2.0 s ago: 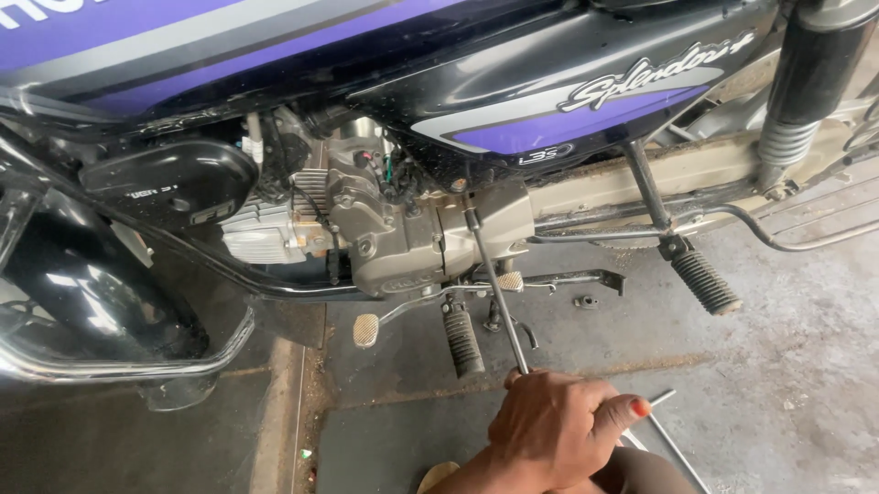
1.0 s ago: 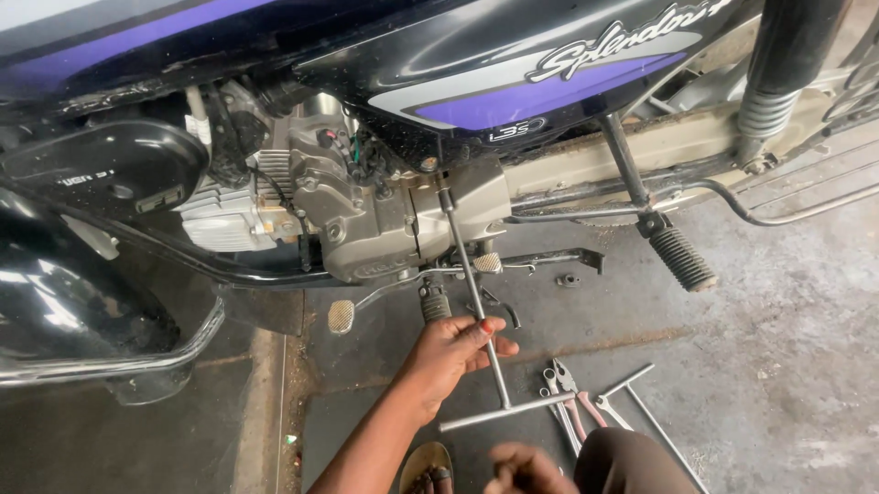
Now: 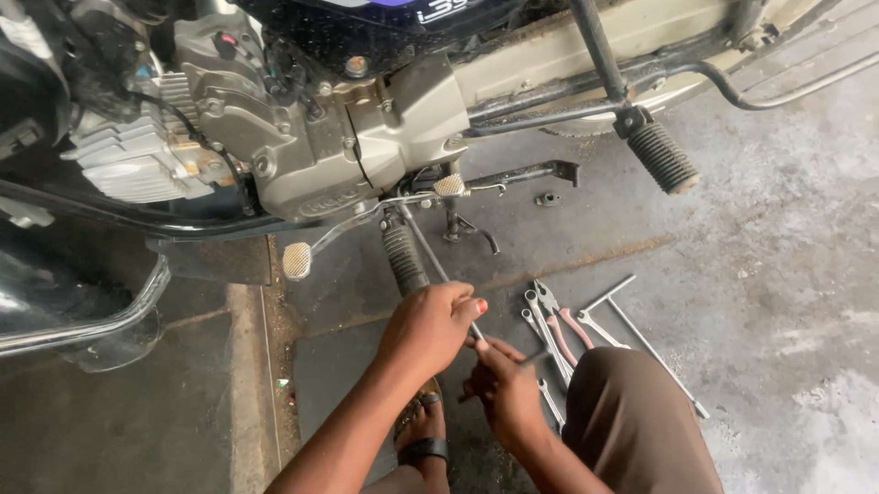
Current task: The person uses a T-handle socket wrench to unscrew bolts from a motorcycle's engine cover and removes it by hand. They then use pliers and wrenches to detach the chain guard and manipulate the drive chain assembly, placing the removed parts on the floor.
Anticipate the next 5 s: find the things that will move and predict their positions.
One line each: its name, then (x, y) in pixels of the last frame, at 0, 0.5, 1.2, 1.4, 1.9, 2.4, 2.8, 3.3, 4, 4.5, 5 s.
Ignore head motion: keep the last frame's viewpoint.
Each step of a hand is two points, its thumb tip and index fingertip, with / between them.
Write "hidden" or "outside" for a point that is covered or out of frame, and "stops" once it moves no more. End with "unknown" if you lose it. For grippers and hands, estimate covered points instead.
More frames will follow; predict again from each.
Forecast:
slim steel T-handle socket wrench: (453, 291) (433, 271) (432, 270) (435, 242) (444, 247) (423, 256) stops
left hand: (483, 307)/(469, 305) (475, 325)/(464, 308) (519, 332)/(497, 342) (517, 314)/(499, 322) (478, 326)/(475, 346) (426, 294)/(436, 292) (442, 297)/(435, 287) (443, 284)/(435, 273) stops
right hand: (484, 344)/(466, 344) (453, 326)/(435, 323) (483, 310)/(478, 315) (479, 318)/(477, 327) (487, 318)/(489, 322) (449, 344)/(437, 291) (458, 320)/(452, 313) (453, 315)/(444, 311) (454, 322)/(445, 320) (459, 332)/(450, 326) (455, 327)/(437, 319)

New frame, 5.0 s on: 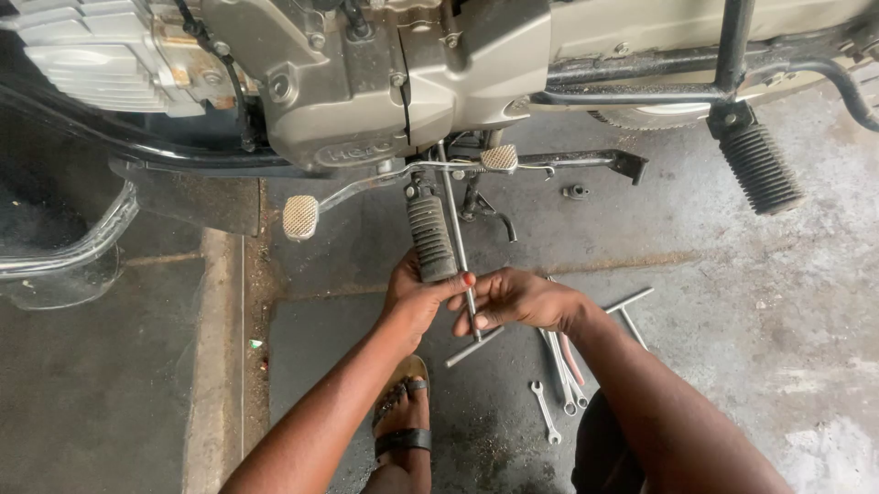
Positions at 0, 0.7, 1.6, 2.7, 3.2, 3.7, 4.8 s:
slim steel T-handle socket wrench: (457, 239) (461, 238) (465, 248) (470, 246) (502, 281) (525, 220) (507, 203)
left hand: (471, 278)/(453, 259) (480, 271)/(459, 256) (480, 281)/(462, 266) (479, 277)/(464, 259) (511, 341)/(507, 330) (540, 235)/(542, 216) (521, 217)/(523, 227)
right hand: (474, 324)/(453, 310) (465, 332)/(454, 310) (475, 326)/(453, 317) (486, 328)/(474, 316) unknown

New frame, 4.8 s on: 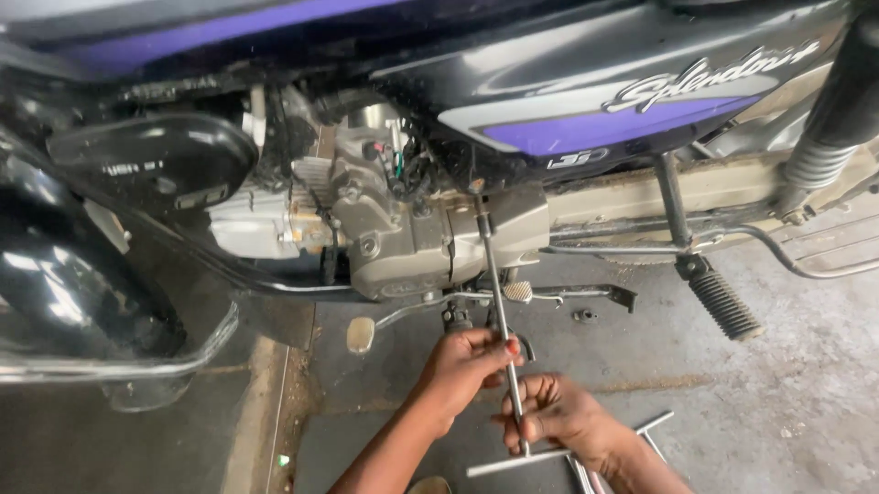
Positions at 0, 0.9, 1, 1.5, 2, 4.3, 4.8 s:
slim steel T-handle socket wrench: (504, 332) (507, 345) (510, 346) (512, 349) (507, 339) (504, 360) (514, 366)
left hand: (515, 345)/(518, 351) (516, 352)/(523, 343) (518, 348)/(525, 334) (517, 351)/(529, 347) (510, 348)/(522, 336) (505, 330)/(523, 318) (524, 341)/(547, 346)
right hand: (525, 428)/(508, 415) (533, 426)/(502, 415) (532, 428)/(491, 415) (548, 449)/(520, 445) (530, 438)/(499, 428) unknown

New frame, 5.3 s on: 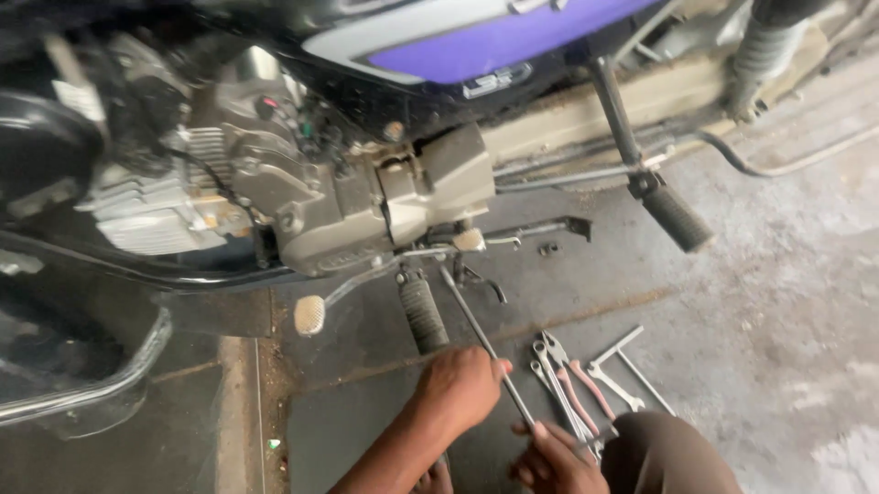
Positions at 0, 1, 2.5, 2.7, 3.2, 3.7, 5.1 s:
slim steel T-handle socket wrench: (494, 360) (441, 330) (448, 319) (452, 319) (445, 322) (452, 368) (449, 388)
grey metal engine sprocket cover: (441, 182) (441, 182) (441, 182) (441, 182) (441, 182) (441, 182) (638, 213)
left hand: (508, 360)/(479, 382) (465, 351)/(452, 345) (465, 345)/(448, 336) (462, 345)/(450, 337) (454, 343)/(451, 328) (468, 389)/(468, 376) (446, 419)/(450, 409)
right hand: (532, 422)/(508, 424) (463, 417)/(457, 370) (462, 390)/(460, 380) (471, 390)/(455, 382) (466, 390)/(459, 383) (487, 299)/(495, 277) (714, 238)/(705, 228)

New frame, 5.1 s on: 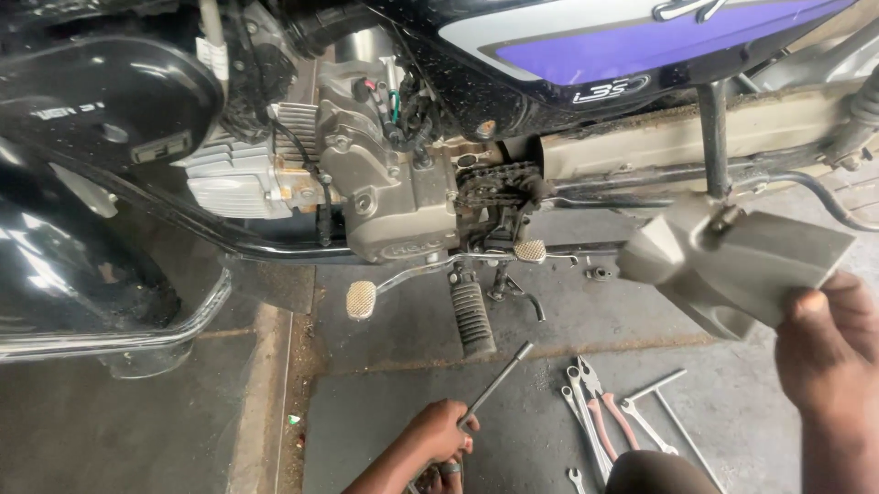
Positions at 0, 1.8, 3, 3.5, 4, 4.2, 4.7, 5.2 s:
slim steel T-handle socket wrench: (474, 409) outside (565, 424) (599, 448) (736, 487) stops
grey metal engine sprocket cover: (732, 263) (466, 330) stops
steel T-handle socket wrench: (691, 443) (691, 443) (653, 447) (671, 466) outside (735, 470) (729, 372) (706, 363)
left hand: (467, 440)/(471, 431) outside (520, 424)/(511, 421) (534, 448)/(516, 419) (670, 428)/(635, 425) (690, 408)/(673, 411) (634, 325)/(634, 314) (615, 320)/(611, 300)
right hand: (802, 303)/(793, 291) (494, 399)/(494, 398) (674, 476)/(665, 460) unknown

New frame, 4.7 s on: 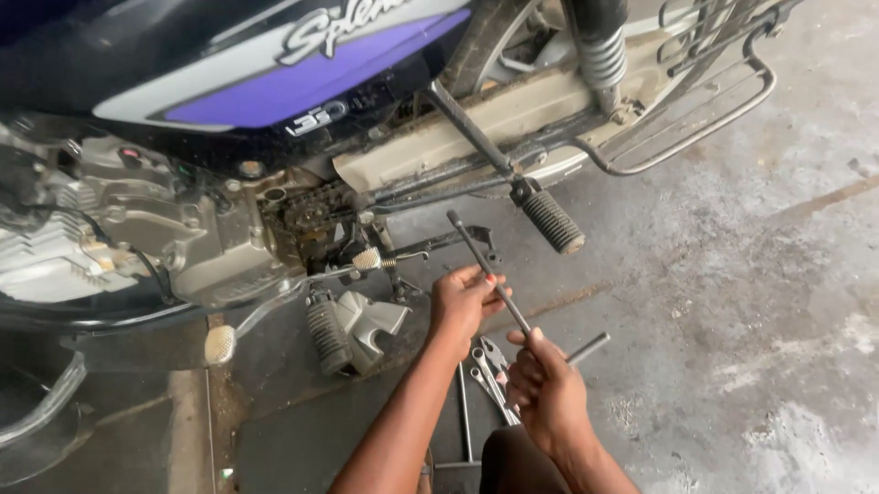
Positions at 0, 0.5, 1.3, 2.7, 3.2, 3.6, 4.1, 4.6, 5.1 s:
steel T-handle socket wrench: (508, 301) (491, 298) (469, 285) (621, 329) (681, 306) (710, 220) (707, 200) (682, 209) (670, 206)
left hand: (490, 280)/(494, 271) (474, 281)/(473, 265) (574, 339)/(551, 367) (606, 330)/(590, 331) (648, 283)/(632, 280) (671, 233)/(645, 205) (691, 210)/(665, 185) (788, 253)/(756, 265) (695, 248)/(699, 248)
right hand: (538, 337)/(515, 344) (519, 337)/(501, 343) (515, 331)/(515, 348) (687, 368)/(693, 386) (741, 345)/(725, 345) (755, 265)/(741, 274) (735, 255)/(720, 262) (751, 261)/(745, 275) (710, 263)/(723, 273)

